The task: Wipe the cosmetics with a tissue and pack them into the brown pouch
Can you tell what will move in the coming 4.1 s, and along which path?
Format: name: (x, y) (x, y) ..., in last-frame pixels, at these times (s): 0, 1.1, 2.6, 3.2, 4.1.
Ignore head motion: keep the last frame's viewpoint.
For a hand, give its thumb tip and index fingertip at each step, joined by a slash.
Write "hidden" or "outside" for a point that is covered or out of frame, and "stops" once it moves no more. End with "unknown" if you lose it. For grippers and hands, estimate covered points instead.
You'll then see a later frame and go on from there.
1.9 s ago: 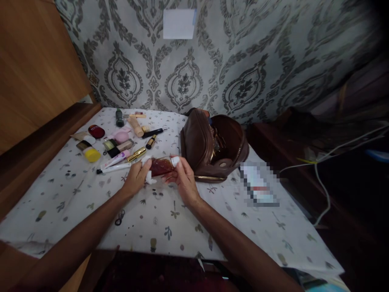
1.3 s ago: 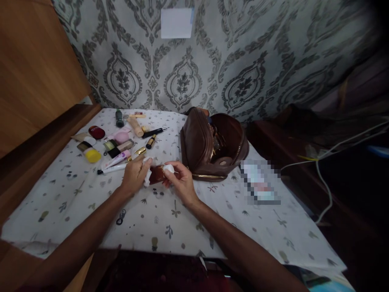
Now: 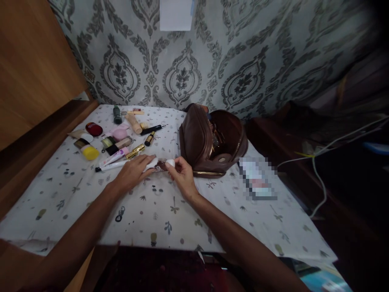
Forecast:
red liquid bottle with white cap: (164, 165) (239, 149) (228, 148) (225, 149) (226, 152)
white tissue: (152, 165) (184, 174) (192, 165) stops
left hand: (156, 169)/(156, 158) (187, 175)/(193, 166) (197, 178)/(221, 166) (196, 181)/(220, 168) (198, 178)/(219, 168)
right hand: (166, 163)/(171, 167) (261, 141)/(253, 139) (234, 142)/(228, 144) (231, 146)/(224, 146) (224, 153)/(231, 150)

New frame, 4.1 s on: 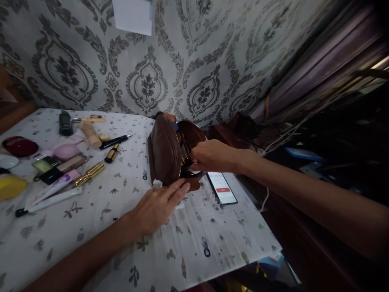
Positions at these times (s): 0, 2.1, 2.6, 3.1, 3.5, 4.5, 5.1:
white tissue: (157, 185) hidden (57, 153) (99, 205) (122, 203) (101, 192) (113, 197)
beige foundation bottle with black cap: (63, 170) (67, 164) (62, 150) (117, 196) (124, 220) (123, 203) (124, 205)
left hand: (167, 199)/(187, 185) (62, 165)/(61, 165) (67, 155)/(60, 159) (108, 192)/(109, 185) (117, 206)/(130, 187) (110, 190)/(116, 197) (114, 197)/(126, 197)

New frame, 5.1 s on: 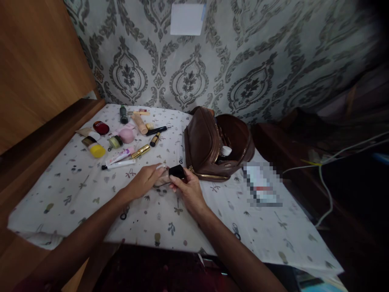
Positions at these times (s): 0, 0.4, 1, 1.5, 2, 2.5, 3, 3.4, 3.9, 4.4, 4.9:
white tissue: (162, 168) (158, 169) (157, 165) (161, 169) (172, 184) (178, 183) (178, 195) (174, 189) (153, 165) (162, 168) (156, 166)
beige foundation bottle with black cap: (170, 175) (170, 172) (164, 177) (169, 174) (174, 168) (179, 169) (175, 170) (171, 167) (170, 179) (167, 187) (162, 186)
left hand: (164, 167)/(169, 172) (168, 168)/(168, 175) (159, 164)/(159, 168) (163, 168)/(162, 173) (174, 184)/(172, 181) (185, 203)/(183, 168) (177, 197)/(185, 183) (177, 196)/(181, 181) (154, 166)/(155, 154) (163, 167)/(169, 164) (158, 161)/(155, 173)
right hand: (169, 176)/(172, 173) (175, 172)/(178, 164) (163, 181)/(162, 171) (173, 173)/(174, 169) (177, 168)/(175, 168) (179, 166)/(174, 168) (174, 174)/(173, 175) (178, 172)/(176, 171) (169, 177)/(166, 171) (166, 181)/(163, 172) (155, 198)/(160, 172)

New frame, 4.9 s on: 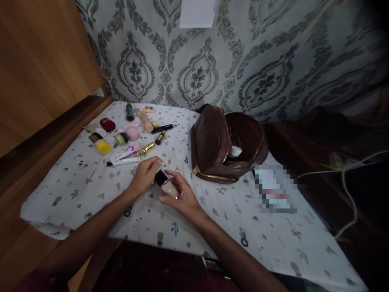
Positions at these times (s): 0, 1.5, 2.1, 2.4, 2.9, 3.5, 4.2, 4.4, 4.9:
white tissue: (160, 164) (169, 169) (168, 167) (164, 171) (162, 175) (157, 179) (168, 174) (175, 171) (174, 171)
beige foundation bottle with black cap: (167, 185) (178, 189) (176, 184) (176, 183) (175, 185) (173, 189) (178, 183) (181, 183) (181, 186)
left hand: (162, 160)/(159, 171) (172, 172)/(174, 160) (170, 167)/(173, 156) (167, 163)/(167, 172) (166, 162)/(175, 167) (168, 163)/(171, 167) (171, 172)/(173, 155) (174, 177)/(177, 157) (171, 175)/(178, 157)
right hand: (159, 197)/(164, 171) (172, 178)/(174, 175) (177, 175)/(176, 172) (176, 177)/(174, 175) (176, 178)/(170, 179) (173, 183)/(166, 182) (179, 174)/(176, 176) (180, 172)/(179, 169) (182, 173)/(177, 178)

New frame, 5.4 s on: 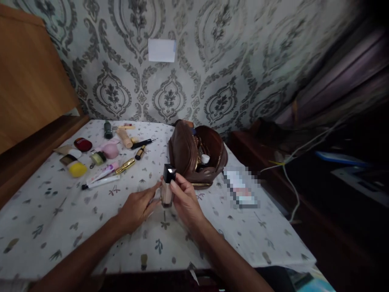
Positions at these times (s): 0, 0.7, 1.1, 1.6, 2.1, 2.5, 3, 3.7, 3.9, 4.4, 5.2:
red liquid bottle with white cap: (204, 160) (204, 160) (206, 164) (209, 171) (210, 171) (210, 170) (208, 165) (208, 165) (207, 168) (209, 161) (210, 165)
white tissue: (167, 176) (185, 165) (178, 165) (178, 170) (178, 175) (179, 174) (178, 174) (179, 174) (179, 175) (179, 174) (206, 187)
beige foundation bottle with black cap: (168, 186) (226, 138) (225, 141) (222, 148) (216, 156) (215, 157) (214, 156) hidden hidden hidden hidden
left hand: (158, 199)/(163, 188) (206, 181)/(211, 159) (211, 176)/(209, 157) (202, 190)/(210, 170) (202, 188)/(212, 169) (203, 190)/(213, 171) (203, 187)/(207, 173) (204, 188)/(207, 175) (204, 189)/(207, 176) (204, 188)/(205, 172) (211, 186)/(203, 170)
right hand: (170, 181)/(167, 174) (227, 138)/(231, 118) (226, 143)/(226, 128) (218, 155)/(213, 139) (218, 159)/(211, 154) (218, 158)/(210, 155) (218, 157)/(208, 155) (212, 163)/(210, 164) (213, 164)/(209, 166) (208, 161)/(207, 161) (218, 164)/(215, 171)

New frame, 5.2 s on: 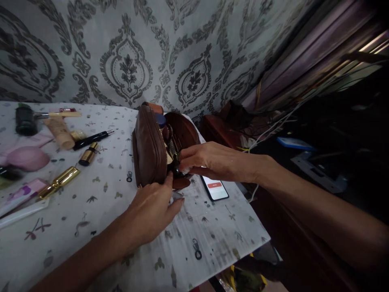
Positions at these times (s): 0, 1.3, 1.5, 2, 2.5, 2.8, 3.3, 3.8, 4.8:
white tissue: (176, 197) (174, 193) (176, 194) (175, 194) (172, 198) (159, 220) (164, 218) (168, 207) (172, 206)
left hand: (181, 197)/(172, 172) (180, 193)/(174, 172) (177, 195)/(173, 177) (176, 194)/(173, 179) (179, 196)/(178, 183) (185, 201)/(180, 185) (188, 205)/(187, 191) (188, 203)/(188, 192) (185, 202)/(184, 201)
right hand: (190, 169)/(186, 178) (185, 168)/(188, 163) (186, 165)/(186, 163) (186, 165)/(185, 164) (180, 166)/(183, 141) (179, 166)/(199, 134) (182, 168)/(198, 140) (181, 175)/(189, 150) (180, 177)/(187, 157)

